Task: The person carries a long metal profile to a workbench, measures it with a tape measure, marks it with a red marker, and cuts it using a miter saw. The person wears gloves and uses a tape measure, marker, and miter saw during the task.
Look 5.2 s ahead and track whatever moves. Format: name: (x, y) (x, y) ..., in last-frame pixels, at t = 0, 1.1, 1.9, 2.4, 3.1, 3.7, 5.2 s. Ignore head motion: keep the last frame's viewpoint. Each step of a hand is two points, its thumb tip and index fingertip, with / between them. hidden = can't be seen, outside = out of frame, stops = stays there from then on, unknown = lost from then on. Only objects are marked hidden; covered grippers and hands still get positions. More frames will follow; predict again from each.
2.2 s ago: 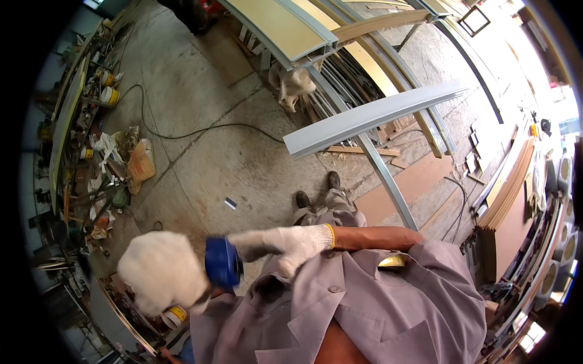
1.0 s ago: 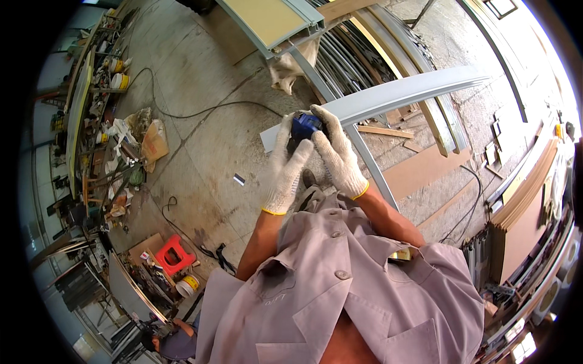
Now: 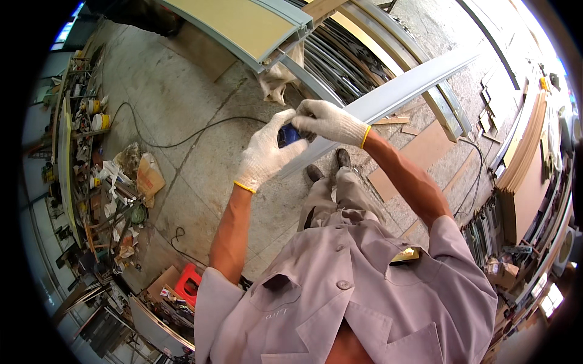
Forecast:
blue tape measure: (289, 136) (235, 105) (235, 103) (234, 102) (234, 103) (235, 104) (239, 111)
left hand: (304, 141)/(290, 119) (246, 86)/(248, 96) (248, 84)/(248, 93) (248, 84)/(249, 92) (249, 83)/(249, 92) (248, 84)/(249, 93) (252, 92)/(252, 102)
right hand: (295, 121)/(300, 120) (287, 42)/(287, 52) (294, 39)/(289, 47) (293, 39)/(288, 48) (294, 39)/(287, 48) (294, 37)/(287, 46) (297, 47)/(293, 58)

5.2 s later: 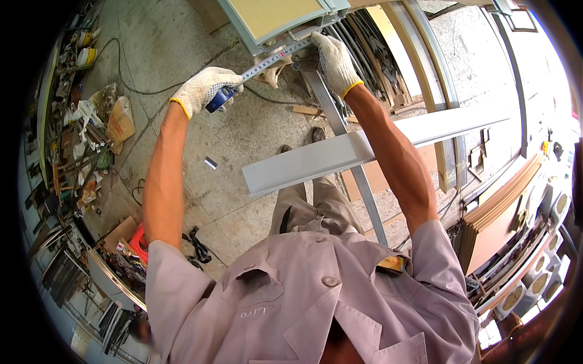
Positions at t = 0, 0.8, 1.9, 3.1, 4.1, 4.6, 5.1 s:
blue tape measure: (220, 98) (211, 88) (216, 87) (216, 86) (215, 86) (215, 86) (207, 108)
left hand: (241, 78)/(238, 89) (235, 67)/(231, 77) (239, 66)/(235, 76) (239, 66)/(235, 75) (239, 66)/(235, 75) (239, 66)/(235, 76) (226, 87)/(222, 97)
right hand: (316, 35)/(305, 46) (310, 26)/(299, 41) (315, 25)/(302, 34) (315, 25)/(302, 33) (316, 23)/(304, 32) (315, 23)/(303, 34) (308, 49)/(303, 50)

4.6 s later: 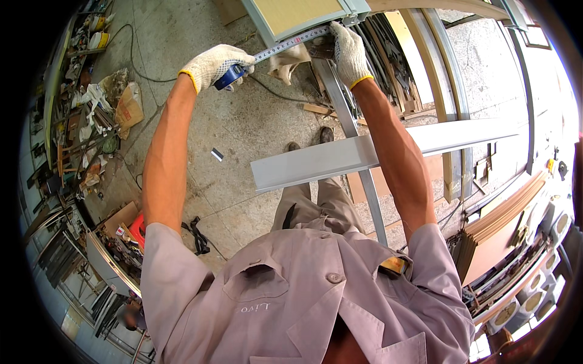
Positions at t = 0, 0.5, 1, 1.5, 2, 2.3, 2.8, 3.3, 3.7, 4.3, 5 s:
blue tape measure: (230, 76) (221, 98) (280, 241) (395, 291) (417, 295) (433, 277) (456, 262) (485, 247) (519, 182) (512, 69) (506, 59)
left hand: (256, 58)/(250, 67) (241, 78)/(236, 88) (299, 205)/(292, 204) (406, 278)/(400, 272) (426, 286)/(419, 284) (442, 268)/(436, 265) (465, 251)/(458, 248) (492, 234)/(485, 236) (525, 167)/(516, 168) (511, 61)/(507, 66) (505, 51)/(500, 57)
right hand: (336, 23)/(322, 32) (327, 48)/(321, 48) (413, 229)/(392, 216) (433, 296)/(428, 290) (455, 286)/(449, 282) (474, 264)/(469, 259) (497, 236)/(490, 235) (517, 208)/(509, 210) (539, 152)/(532, 156) (527, 59)/(522, 63) (518, 49)/(511, 51)

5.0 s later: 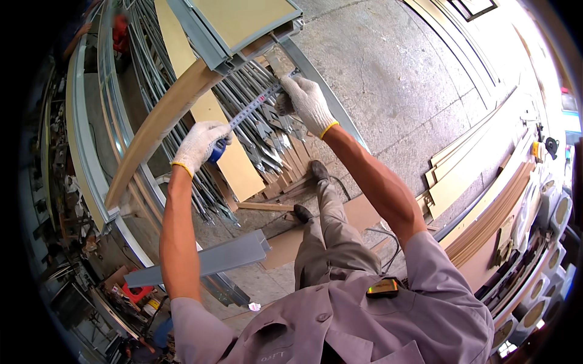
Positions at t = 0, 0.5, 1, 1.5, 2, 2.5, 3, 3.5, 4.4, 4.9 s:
blue tape measure: (217, 151) (205, 114) (203, 103) (204, 106) (207, 105) (207, 104) (209, 103) stops
left hand: (228, 126)/(227, 142) (218, 91)/(217, 103) (218, 79)/(216, 94) (223, 77)/(219, 92) (225, 78)/(220, 92) (224, 76)/(219, 90) (220, 76)/(213, 92) (220, 76)/(215, 92) stops
right hand: (283, 77)/(279, 92) (276, 43)/(270, 56) (277, 36)/(271, 49) (285, 33)/(280, 44) (292, 30)/(289, 37) stops

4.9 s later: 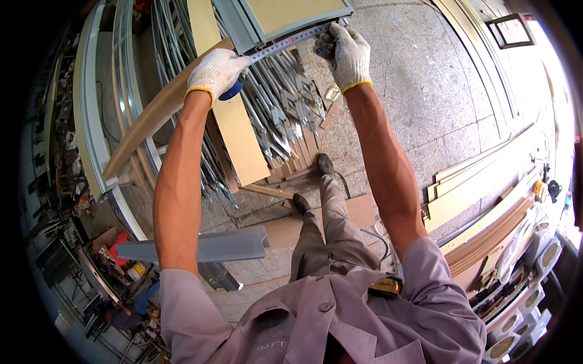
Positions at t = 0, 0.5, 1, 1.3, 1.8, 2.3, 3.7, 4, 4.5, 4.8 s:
blue tape measure: (231, 88) (229, 89) (237, 88) (257, 79) (254, 241) (242, 316) (248, 344) (238, 345) (239, 352) (214, 353)
long grey metal profile: (202, 248) (202, 248) (202, 248) (202, 248) (202, 248) (202, 248) (181, 327) (194, 332) (194, 341) (187, 341)
left hand: (247, 60)/(239, 71) (245, 59)/(237, 70) (250, 60)/(241, 72) (259, 55)/(246, 61) (250, 218)/(259, 217) (223, 308)/(233, 306) (245, 344)/(243, 342) (234, 345)/(231, 343) (239, 353)/(236, 352) (212, 353)/(211, 352)
right hand: (334, 25)/(327, 28) (333, 25)/(327, 28) (334, 25)/(328, 28) (345, 24)/(340, 26) (253, 182)/(258, 187) (218, 304)/(220, 294) (194, 345)/(191, 339) (197, 344)/(192, 335) (193, 344)/(187, 338) (186, 344)/(181, 339)

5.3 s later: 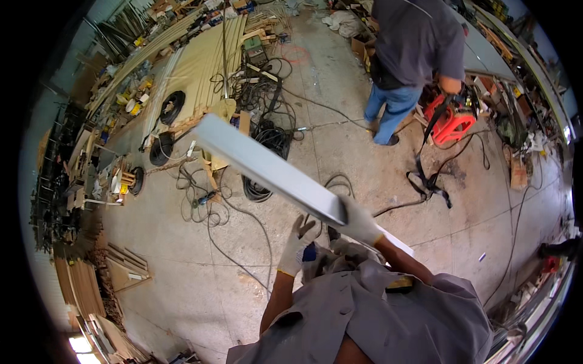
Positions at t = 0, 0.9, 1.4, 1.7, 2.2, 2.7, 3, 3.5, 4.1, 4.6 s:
blue tape measure: (309, 252) (252, 56) (273, 17) (281, 4) outside outside outside hidden hidden hidden
long grey metal profile: (301, 189) (235, 56) (247, 21) outside outside outside outside outside outside outside
left hand: (312, 231)/(302, 216) (242, 52)/(237, 58) (261, 14)/(257, 17) outside outside outside outside outside outside outside
right hand: (337, 224)/(340, 197) (252, 46)/(254, 51) (265, 12)/(261, 19) (280, 1)/(277, 5) outside outside outside outside outside outside

